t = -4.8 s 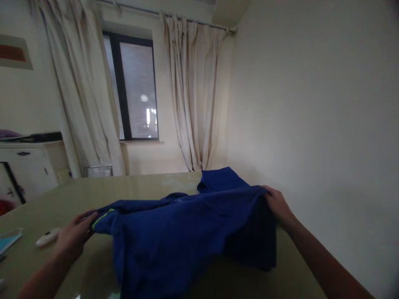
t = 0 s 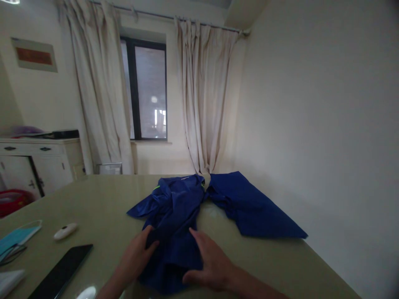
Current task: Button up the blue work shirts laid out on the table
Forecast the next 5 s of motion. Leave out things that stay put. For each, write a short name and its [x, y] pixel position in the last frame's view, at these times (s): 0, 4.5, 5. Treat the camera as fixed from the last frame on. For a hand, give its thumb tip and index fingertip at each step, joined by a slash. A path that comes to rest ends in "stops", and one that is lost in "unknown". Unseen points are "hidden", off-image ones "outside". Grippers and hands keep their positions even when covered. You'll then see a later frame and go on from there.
blue work shirt with neon stripes: [173, 220] [179, 232] [176, 235]

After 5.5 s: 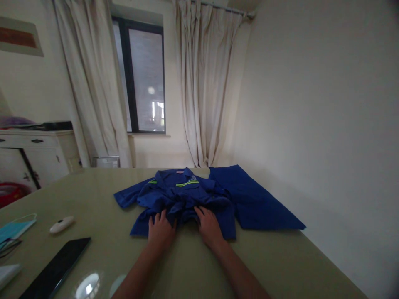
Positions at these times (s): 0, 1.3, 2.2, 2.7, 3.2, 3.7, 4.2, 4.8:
left hand: [174, 220]/[171, 215] [184, 227]/[191, 223] [185, 226]/[190, 225] [183, 227]/[187, 224] [182, 225]/[187, 223] [185, 226]/[188, 224] [182, 228]/[188, 222] [185, 225]/[188, 219]
right hand: [201, 219]/[194, 207] [203, 215]/[201, 214] [198, 211]/[198, 214] [194, 224]/[192, 223] [194, 227]/[191, 225] [195, 227]/[188, 222] [194, 229]/[186, 223] [189, 222]/[188, 222]

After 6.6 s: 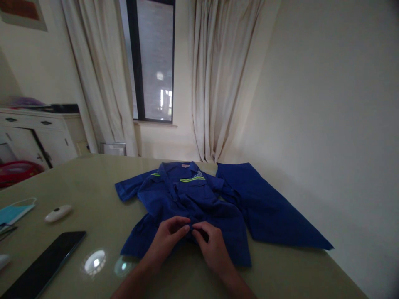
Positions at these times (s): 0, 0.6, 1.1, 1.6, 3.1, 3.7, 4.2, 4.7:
blue work shirt with neon stripes: [186, 207] [186, 207] [186, 207] [186, 207] [185, 215] stops
left hand: [190, 226]/[191, 222] [189, 226]/[188, 225] [190, 225]/[188, 225] [189, 224]/[184, 226] [175, 276]/[183, 272] [183, 234]/[185, 232] [187, 229]/[186, 233] [185, 230]/[190, 235]
right hand: [193, 230]/[189, 229] [196, 232]/[196, 232] [186, 233]/[189, 237] [189, 235]/[190, 242] [190, 238]/[195, 230] [203, 239]/[201, 232] [199, 223]/[198, 225] [199, 224]/[198, 218]

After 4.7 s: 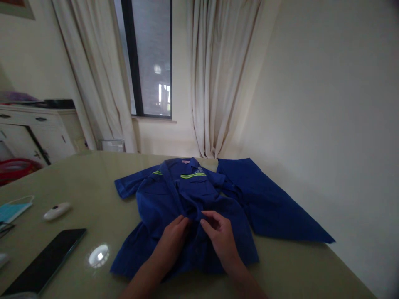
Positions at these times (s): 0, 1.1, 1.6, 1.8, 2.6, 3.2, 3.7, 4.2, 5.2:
blue work shirt with neon stripes: [186, 213] [187, 213] [187, 213] [187, 213] [187, 214] [186, 213] [185, 219] [185, 225] [184, 228]
left hand: [187, 227]/[192, 231] [189, 229]/[193, 229] [187, 227]/[190, 226] [186, 227]/[189, 226] [190, 222]/[187, 220] [189, 226]/[192, 223] [169, 213]/[170, 208] [140, 230]/[135, 220] [178, 221]/[177, 222]
right hand: [201, 220]/[200, 215] [197, 228]/[194, 229] [195, 226]/[190, 227] [193, 227]/[188, 228] [195, 226]/[190, 229] [193, 220]/[194, 226] [205, 226]/[203, 219] [239, 220]/[242, 213] [194, 223]/[190, 218]

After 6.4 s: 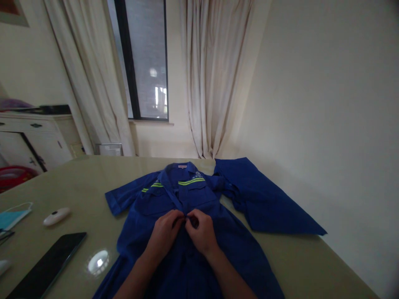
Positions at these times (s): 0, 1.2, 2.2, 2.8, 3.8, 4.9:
left hand: [182, 218]/[186, 220] [183, 216]/[182, 213] [173, 211]/[176, 212] [167, 226]/[169, 218] [175, 211]/[178, 209] [178, 212]/[183, 212]
right hand: [188, 219]/[185, 221] [187, 216]/[186, 218] [195, 216]/[193, 208] [201, 245]/[197, 228] [186, 208]/[184, 207] [185, 208]/[182, 208]

